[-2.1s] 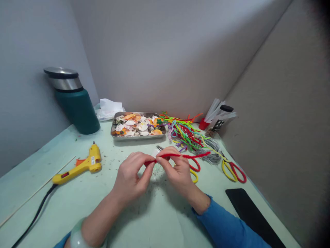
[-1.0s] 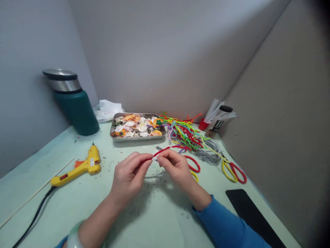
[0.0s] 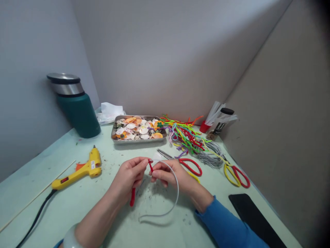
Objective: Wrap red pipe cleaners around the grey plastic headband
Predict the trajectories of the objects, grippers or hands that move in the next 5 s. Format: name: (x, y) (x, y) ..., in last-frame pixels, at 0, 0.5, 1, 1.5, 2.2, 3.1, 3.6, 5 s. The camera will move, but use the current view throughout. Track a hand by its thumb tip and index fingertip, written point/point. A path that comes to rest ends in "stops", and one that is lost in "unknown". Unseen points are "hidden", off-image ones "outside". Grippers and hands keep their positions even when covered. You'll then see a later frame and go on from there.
grey plastic headband: (171, 168) (169, 169) (154, 162) (155, 164) (171, 185) (172, 199) (170, 183) (174, 189)
red pipe cleaner: (151, 166) (152, 168) (150, 167) (150, 168) (155, 170) (158, 176) (158, 168) (154, 168)
left hand: (150, 159)/(150, 164) (151, 160)/(146, 168) (149, 160)/(147, 166) (149, 162)/(149, 166) (152, 161)/(151, 167) (153, 164)/(153, 170) (159, 172)/(157, 180) (154, 163)/(154, 170)
right hand: (152, 173)/(153, 178) (155, 164)/(154, 172) (150, 174)/(154, 175) (153, 174)/(161, 182) (161, 164)/(156, 160) (157, 172)/(151, 172) (158, 165)/(158, 169) (156, 164)/(159, 177)

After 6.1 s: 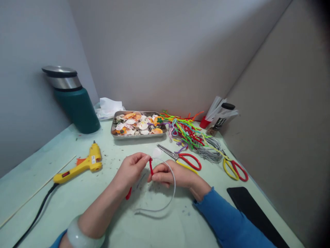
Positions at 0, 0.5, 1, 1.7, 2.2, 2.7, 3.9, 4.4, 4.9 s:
grey plastic headband: (170, 168) (167, 164) (169, 170) (172, 179) (171, 172) (169, 167) (171, 176) (174, 181) (171, 171)
red pipe cleaner: (151, 166) (149, 165) (149, 163) (155, 156) (156, 153) (153, 152) (159, 158) (157, 157) (156, 161)
right hand: (152, 180)/(149, 183) (154, 169)/(150, 173) (149, 170)/(153, 167) (160, 154)/(152, 161) (172, 145)/(151, 156) (185, 140)/(158, 151) (156, 160)/(157, 162) (156, 158)/(157, 162) (157, 162)/(159, 166)

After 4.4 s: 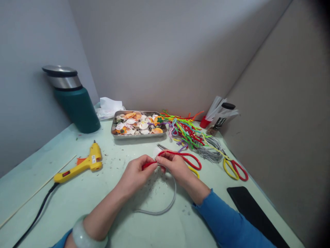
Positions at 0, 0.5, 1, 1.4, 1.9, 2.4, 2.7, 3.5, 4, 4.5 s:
grey plastic headband: (174, 180) (172, 171) (168, 167) (173, 179) (172, 178) (175, 187) (176, 182) (175, 173) (176, 179) (177, 178)
red pipe cleaner: (157, 157) (156, 160) (151, 159) (153, 154) (154, 154) (154, 159) (153, 154) (155, 148) (153, 152) (152, 153)
left hand: (157, 164)/(156, 167) (157, 165)/(157, 162) (154, 160)/(155, 160) (153, 158)/(154, 157) (153, 158)/(154, 158) (155, 159)/(153, 162) (149, 153)/(151, 152) (144, 148)/(143, 145) (142, 148)/(142, 143) (141, 148)/(141, 143)
right hand: (156, 158)/(157, 162) (157, 162)/(160, 166) (156, 155)/(153, 168) (157, 154)/(159, 159) (157, 156)/(156, 158) (157, 158)/(151, 158) (162, 151)/(159, 153) (162, 150)/(160, 157) (160, 154)/(155, 161) (159, 156)/(154, 164)

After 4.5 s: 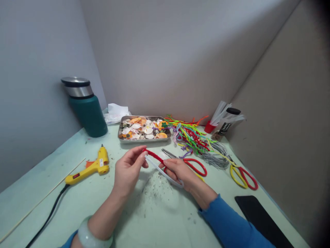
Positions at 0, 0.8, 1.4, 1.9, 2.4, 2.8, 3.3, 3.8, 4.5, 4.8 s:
grey plastic headband: (181, 183) (181, 184) (180, 182) (184, 188) (175, 176) (174, 177) (175, 175) (176, 173) (175, 172) (174, 169)
red pipe cleaner: (157, 157) (156, 159) (160, 158) (158, 165) (161, 165) (159, 167) (158, 164) (158, 163) (157, 167) (157, 167)
left hand: (147, 153)/(146, 148) (143, 151)/(144, 149) (151, 154)/(153, 160) (160, 165)/(161, 170) (161, 165)/(162, 166) (162, 166)/(160, 168) (159, 163)/(159, 165) (159, 160)/(156, 164) (157, 160)/(154, 165) (156, 160)/(152, 167)
right hand: (163, 160)/(159, 169) (162, 162)/(158, 172) (167, 157)/(164, 164) (163, 163)/(163, 168) (163, 162)/(160, 163) (161, 167)/(160, 170) (160, 169)/(160, 171) (162, 166)/(162, 169) (164, 160)/(162, 161) (164, 164)/(160, 159)

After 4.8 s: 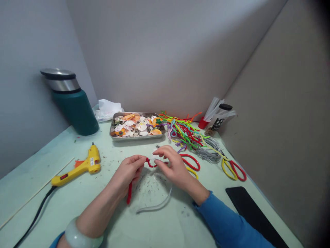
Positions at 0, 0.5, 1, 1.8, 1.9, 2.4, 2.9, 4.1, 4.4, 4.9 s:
grey plastic headband: (168, 165) (171, 194) (172, 186) (169, 176) (169, 176) (169, 179) (170, 183) stops
red pipe cleaner: (150, 164) (150, 164) (157, 166) (156, 159) (154, 159) (151, 155) (151, 157) (152, 158) (153, 159) (154, 160)
left hand: (150, 157)/(145, 164) (153, 160)/(148, 167) (153, 160)/(148, 167) (159, 166)/(155, 171) (157, 163)/(154, 169) (152, 161)/(148, 166) (152, 163)/(148, 166) (151, 163)/(149, 168) stops
right hand: (157, 160)/(154, 155) (153, 167)/(150, 171) (156, 166)/(151, 166) (153, 163)/(155, 165) (153, 161)/(154, 164) (152, 161)/(156, 166) (151, 163)/(155, 166) (151, 162)/(154, 167) (151, 161)/(154, 167) (153, 160)/(154, 163)

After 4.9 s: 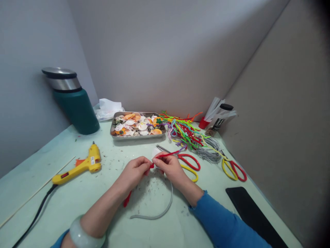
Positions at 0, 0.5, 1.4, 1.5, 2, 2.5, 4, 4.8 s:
grey plastic headband: (171, 183) (170, 182) (171, 177) (171, 177) (168, 170) (170, 176) (165, 196) (172, 186)
left hand: (153, 163)/(151, 168) (160, 169)/(155, 175) (161, 169)/(161, 168) (160, 168)/(161, 168) (153, 159)/(154, 162) (151, 157)/(151, 162) (151, 158)/(149, 160) (155, 164)/(154, 170)
right hand: (153, 159)/(154, 163) (155, 159)/(159, 167) (152, 162)/(156, 169) (152, 162)/(156, 169) (157, 153)/(154, 169) (157, 153)/(156, 171) (154, 167)/(149, 164) (157, 159)/(156, 164)

